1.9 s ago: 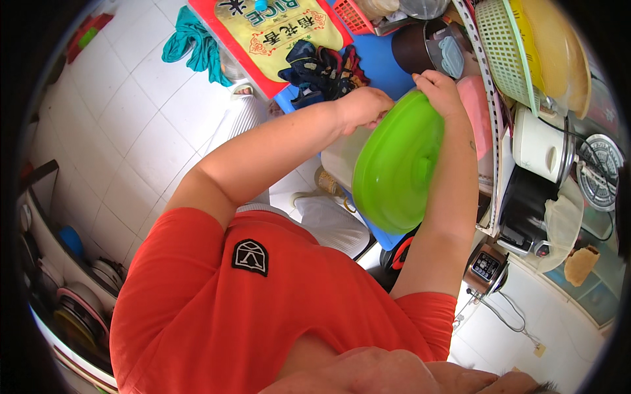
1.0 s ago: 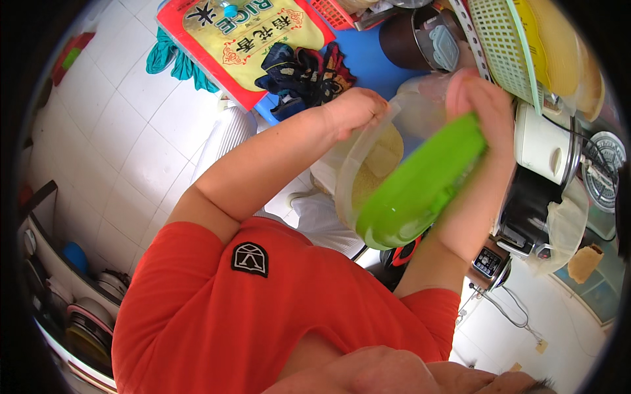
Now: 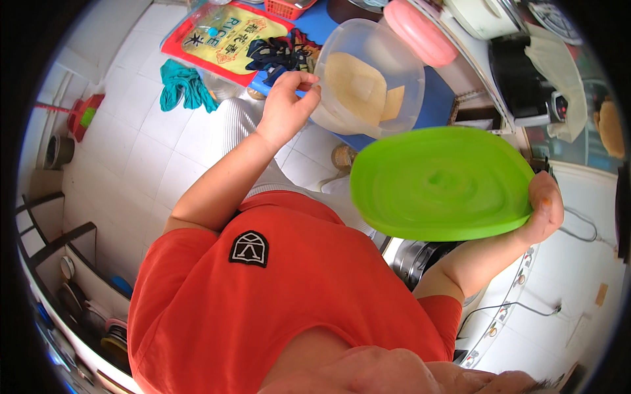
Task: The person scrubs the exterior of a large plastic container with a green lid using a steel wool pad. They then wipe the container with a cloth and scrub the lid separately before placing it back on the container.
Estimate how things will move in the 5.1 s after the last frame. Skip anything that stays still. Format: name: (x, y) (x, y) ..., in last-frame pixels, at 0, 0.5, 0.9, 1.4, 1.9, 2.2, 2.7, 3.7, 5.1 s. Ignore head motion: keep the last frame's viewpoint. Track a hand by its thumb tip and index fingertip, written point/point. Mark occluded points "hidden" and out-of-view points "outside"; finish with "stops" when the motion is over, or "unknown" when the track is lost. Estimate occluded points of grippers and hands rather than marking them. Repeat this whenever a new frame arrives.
green plastic lid: (441, 182) (425, 131) (412, 106) (486, 133) (398, 112) (380, 103) (350, 106) (329, 158) (328, 145)
left hand: (320, 90)/(319, 83) (338, 116)/(354, 99) (333, 115)/(346, 90) (323, 67)/(344, 72) (311, 96)/(330, 79) (298, 99)/(316, 81) (275, 107)/(295, 82) (297, 162)/(294, 154) (293, 145)/(306, 132)
right hand: (540, 196)/(533, 204) (486, 190)/(490, 191) (445, 169)/(447, 151) (467, 178)/(481, 170) (440, 159)/(452, 151) (426, 154)/(423, 139) (399, 166)/(404, 146) (367, 162)/(369, 148) (409, 127)/(405, 122)

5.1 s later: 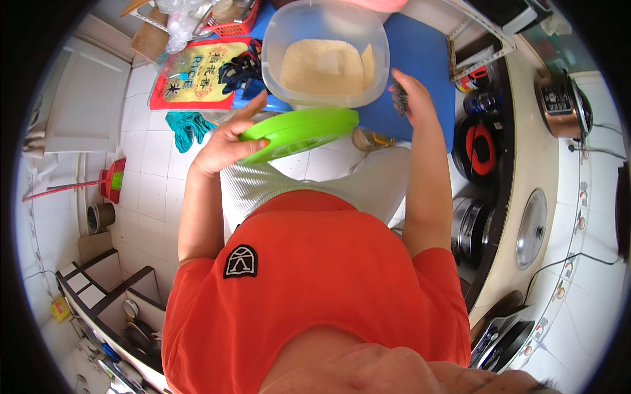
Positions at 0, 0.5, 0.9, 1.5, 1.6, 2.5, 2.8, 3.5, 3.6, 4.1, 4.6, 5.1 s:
green plastic lid: (299, 133) (318, 147) (374, 127) (298, 129) (281, 125) (279, 126) (282, 128) (294, 112) (292, 124) (288, 130) (292, 109) (296, 117)
large clear container of grain: (324, 57) (354, 75) (406, 70) (397, 70) stops
steel wool pad: (399, 98) (395, 139) (439, 128) (331, 134) (276, 138) (256, 140) (300, 99) (254, 142) (297, 109) (320, 94) (269, 118) (256, 141)
left hand: (264, 146)/(272, 130) (282, 149)/(293, 136) (360, 119)/(363, 114) (286, 138)/(290, 128) (278, 139)/(281, 128) (279, 151)/(273, 150) (278, 154)/(271, 155) (277, 149)/(271, 152) (278, 153)/(270, 157) (273, 158)/(263, 163) (281, 151)/(280, 144) (281, 155)/(281, 146)
right hand: (394, 82)/(390, 80) (397, 107)/(394, 103) (448, 97)/(444, 98) (329, 125)/(332, 113) (283, 135)/(279, 124) (271, 136)/(267, 132) (297, 96)/(298, 93) (273, 135)/(272, 132) (300, 107)/(302, 103) (314, 94)/(316, 90) (278, 124)/(277, 119) (272, 137)/(272, 134)

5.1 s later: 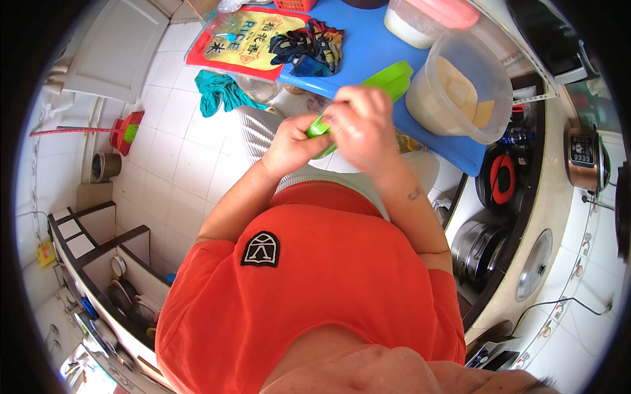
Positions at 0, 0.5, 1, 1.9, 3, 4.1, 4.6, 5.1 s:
green plastic lid: (359, 104) (362, 94) (351, 98) (354, 109) (356, 100) (371, 101) (369, 99) (353, 106)
steel wool pad: (328, 116) (312, 125) (340, 102) (385, 87) (338, 108) (395, 92) (408, 74) (381, 79)
left hand: (333, 139)/(335, 129) (331, 135)/(331, 127) (329, 135)/(330, 127) (335, 139)/(339, 128) (331, 136)/(332, 128) (346, 136)/(350, 127) (343, 131)/(347, 121) (336, 134)/(340, 126)
right hand: (333, 117)/(336, 115) (327, 122)/(324, 121) (346, 101)/(345, 98) (381, 88)/(384, 84) (341, 106)/(345, 105) (386, 87)/(390, 84) (392, 73)/(393, 70) (372, 85)/(375, 84)

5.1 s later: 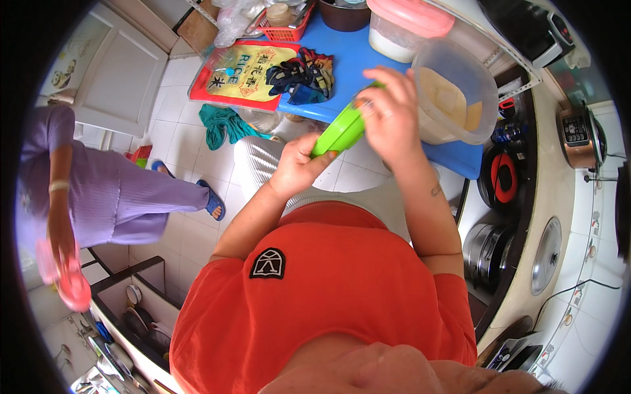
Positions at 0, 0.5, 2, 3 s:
green plastic lid: (347, 126) (346, 123) (350, 111) (347, 113)
steel wool pad: (367, 98) (344, 115) (321, 136) (326, 123)
right hand: (360, 105)/(362, 103) (349, 115)/(352, 114) (329, 131)/(330, 130) (334, 124)/(336, 119)

